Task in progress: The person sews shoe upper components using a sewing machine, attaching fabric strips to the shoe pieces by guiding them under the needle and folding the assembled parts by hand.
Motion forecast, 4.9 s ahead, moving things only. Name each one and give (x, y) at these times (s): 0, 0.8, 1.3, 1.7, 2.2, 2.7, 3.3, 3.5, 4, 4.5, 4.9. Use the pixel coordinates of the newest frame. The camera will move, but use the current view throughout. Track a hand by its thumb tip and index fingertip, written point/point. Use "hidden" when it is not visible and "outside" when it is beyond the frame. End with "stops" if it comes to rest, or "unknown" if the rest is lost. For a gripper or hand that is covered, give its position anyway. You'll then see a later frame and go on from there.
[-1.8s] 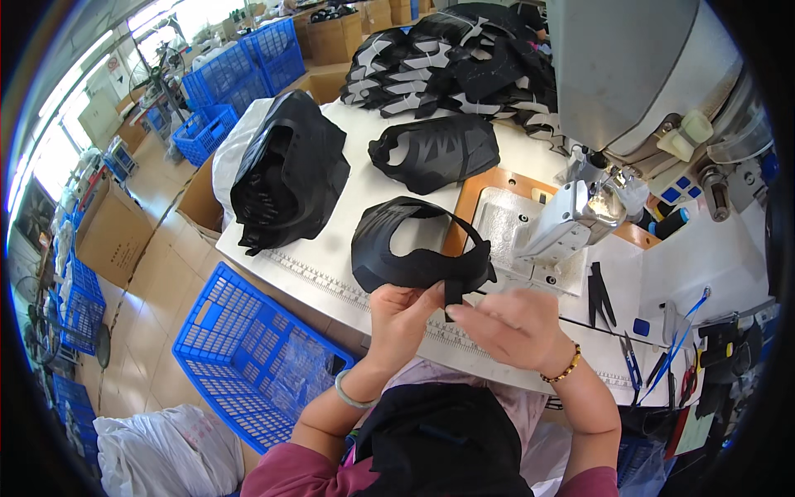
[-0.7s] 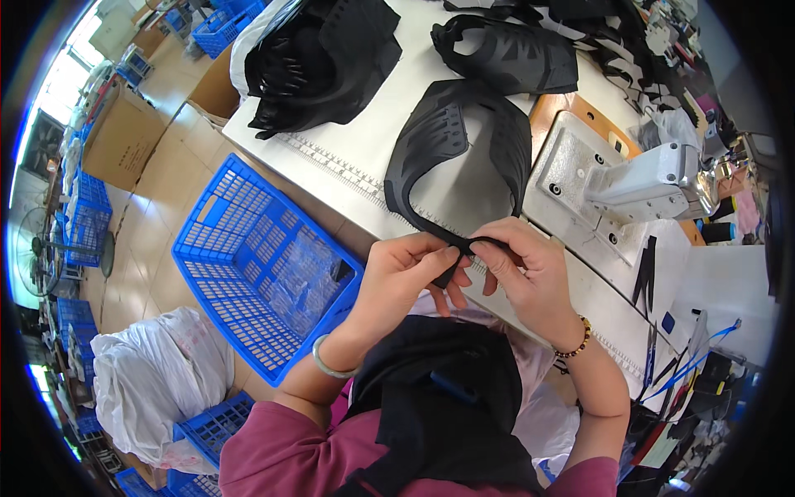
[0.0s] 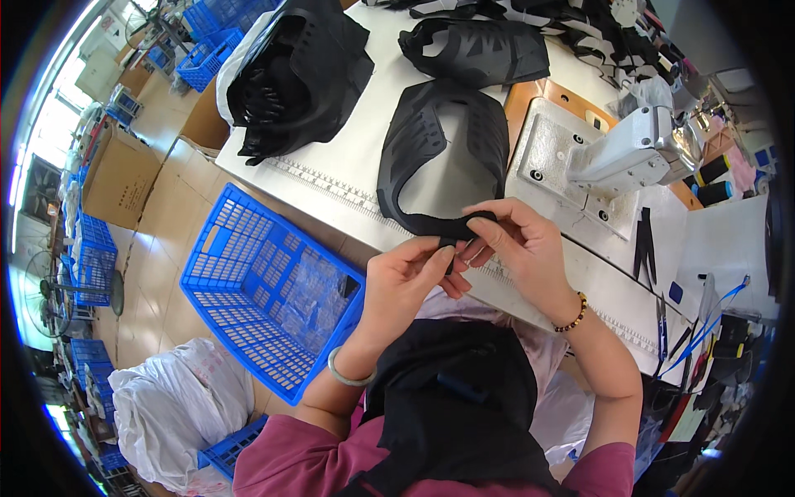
black shoe upper: (443, 159) (449, 156) (454, 156) (453, 154) (452, 151) (428, 172) (297, 63) (314, 55) (344, 45) (402, 33) (381, 32)
right hand: (478, 230)/(466, 214) (485, 226)/(475, 214) (487, 226)/(477, 214) (486, 228)/(476, 214) (484, 227)/(475, 215) (445, 320)/(421, 302) unknown

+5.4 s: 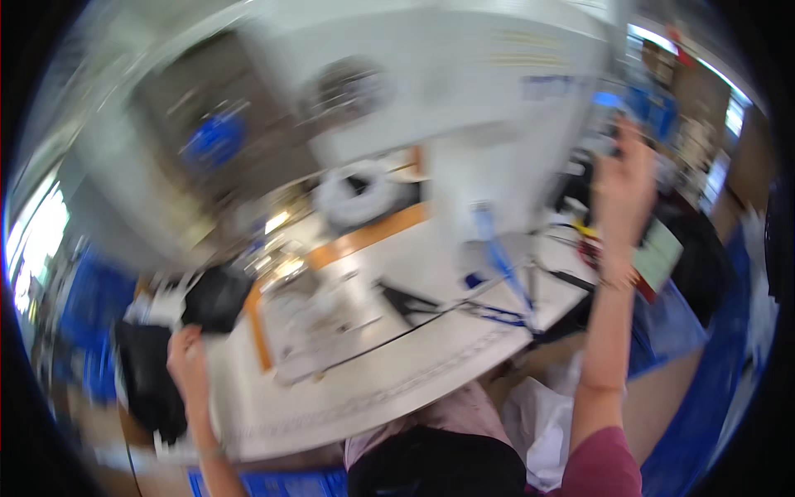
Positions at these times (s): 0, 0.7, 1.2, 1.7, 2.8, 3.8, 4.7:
black shoe upper: (217, 298) (227, 288) (174, 300) (248, 338) (272, 312) (282, 302) (282, 302)
black fabric strip: hidden hidden hidden hidden hidden (427, 291) (391, 312)
left hand: (194, 340)/(192, 331) (218, 304)/(205, 305) (189, 339)/(194, 337) (245, 323)/(253, 343) (309, 341)/(291, 331) (343, 382)/(345, 373) (365, 312)/(379, 310)
right hand: (612, 163)/(625, 125) (334, 373)/(308, 376) (310, 379)/(290, 344) (301, 364)/(306, 366) (400, 283)/(398, 270) (431, 298)/(438, 292) (439, 300)/(442, 289)

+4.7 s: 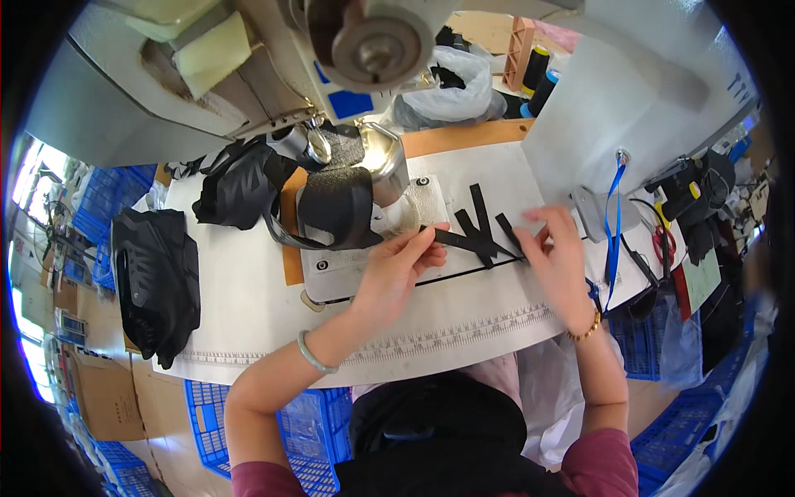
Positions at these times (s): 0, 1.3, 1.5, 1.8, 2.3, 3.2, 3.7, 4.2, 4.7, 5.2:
black shoe upper: (325, 209) (325, 209) (325, 209) (325, 209) (325, 209) (325, 209) (325, 209) (325, 209) (338, 227) (339, 228)
black fabric strip: (460, 241) (432, 277) (429, 279) (418, 279) (419, 283) (399, 289) (392, 290) (278, 235) (326, 194) (337, 183)
left hand: (429, 235)/(444, 234) (424, 287)/(430, 256) (419, 286)/(425, 258) (409, 283)/(412, 264) (399, 292)/(407, 287) (373, 297)/(382, 295) (368, 300)/(375, 297) (256, 254)/(265, 256) (312, 189)/(315, 204) (320, 175)/(320, 196)
right hand: (518, 240)/(525, 228) (445, 283)/(444, 269) (442, 284)/(444, 270) (427, 283)/(434, 268) (435, 290)/(426, 260) (408, 306)/(400, 278) (406, 304)/(401, 267) (374, 259)/(370, 221) (363, 224)/(376, 208) (366, 226)/(382, 199)

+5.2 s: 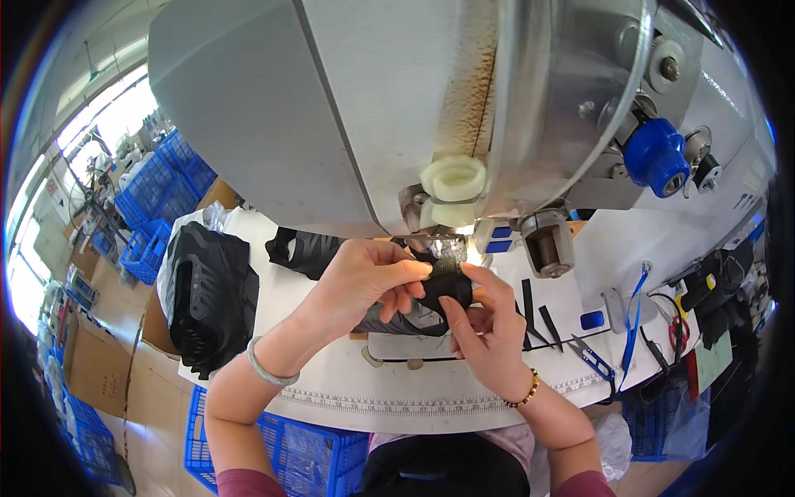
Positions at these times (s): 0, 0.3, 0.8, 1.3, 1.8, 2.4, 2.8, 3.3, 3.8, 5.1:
black shoe upper: (422, 304) (417, 303) (414, 303) (413, 305) (409, 304) (408, 301) (407, 304) (415, 309) (359, 349) (296, 339)
black fabric strip: (435, 272) (436, 273) (440, 272) (438, 274) hidden hidden hidden hidden hidden (325, 359)
left hand: (424, 264)/(418, 279) (424, 266)/(417, 280) (429, 269)/(432, 261) (429, 266)/(431, 262) (424, 261)/(429, 257) (419, 258)/(426, 255) (421, 255)/(428, 247) (430, 250)/(438, 252) (381, 399)/(378, 382) (319, 352)/(323, 341)
right hand: (448, 308)/(464, 289) (443, 313)/(453, 276) (443, 314)/(453, 277) (443, 315)/(453, 276) (438, 311)/(453, 282) (444, 308)/(458, 275) (453, 307)/(473, 290) (474, 299)/(491, 288) (416, 381)/(417, 350) (358, 376)/(319, 380)

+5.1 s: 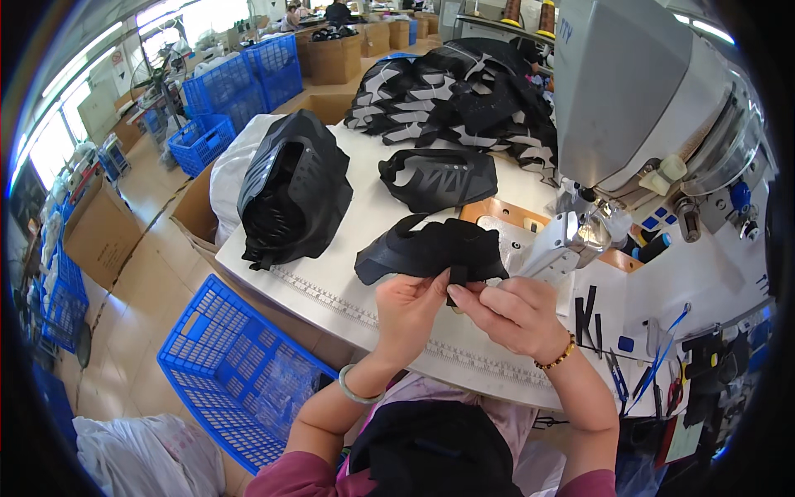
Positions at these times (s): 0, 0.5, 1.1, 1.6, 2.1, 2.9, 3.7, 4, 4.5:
black shoe upper: (429, 252) (418, 272) (281, 194) (315, 189) stops
black fabric strip: (457, 280) (349, 279) (266, 274) hidden hidden hidden hidden hidden hidden
black shoe upper: (440, 179) (440, 179) (440, 179) (440, 179) (448, 185) (459, 181) (459, 187) (441, 166) (422, 152)
left hand: (447, 273)/(454, 263) (439, 310)/(453, 300) (230, 184)/(234, 176) (304, 167)/(303, 153) (429, 183)/(412, 168) (432, 129)/(421, 125) (428, 185)/(412, 164) (410, 177)/(396, 157) (414, 174)/(413, 154)
right hand: (482, 305)/(459, 294) (468, 329)/(469, 299) (442, 357)/(434, 331) (457, 338)/(452, 322) (457, 336)/(454, 327) (457, 333)/(456, 325) (481, 232)/(471, 228) (493, 208)/(478, 228) (516, 191)/(520, 202)

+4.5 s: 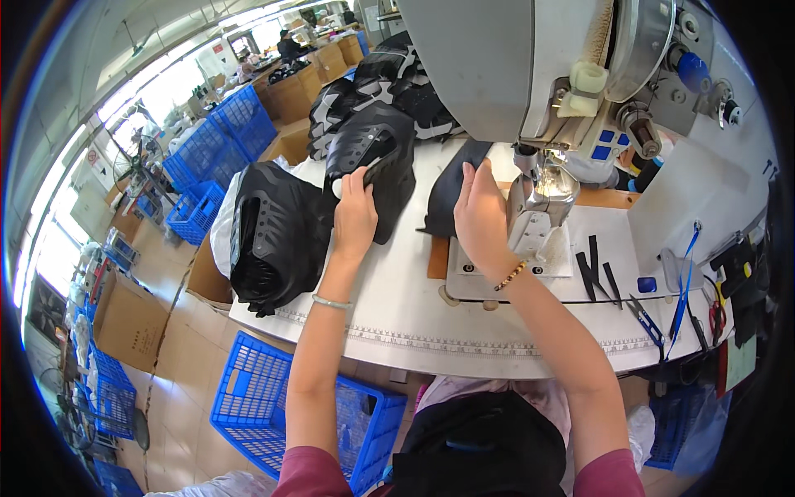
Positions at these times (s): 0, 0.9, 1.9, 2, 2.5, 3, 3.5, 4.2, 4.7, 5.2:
black shoe upper: (373, 164) (392, 186) stops
black shoe upper: (452, 189) (410, 338) (462, 327) (435, 302) (428, 286) (418, 302) (418, 282) (450, 252) (472, 238) (505, 226)
left hand: (373, 187)/(365, 169) (313, 340)/(263, 316) (372, 300)/(368, 250) (339, 277)/(328, 235) (344, 310)/(333, 278) (300, 321)/(310, 311) (351, 319)/(346, 295) (406, 315)/(402, 314) (466, 191)/(480, 187) (503, 166)/(502, 187)
right hand: (464, 170)/(475, 179) (457, 370)/(487, 357) (536, 301)/(514, 288) (541, 295)/(523, 281) (503, 288)/(479, 295) (519, 268)/(496, 271) (457, 299)/(440, 285) (467, 246)/(466, 220) (494, 282)/(491, 283) (544, 232)/(543, 239)

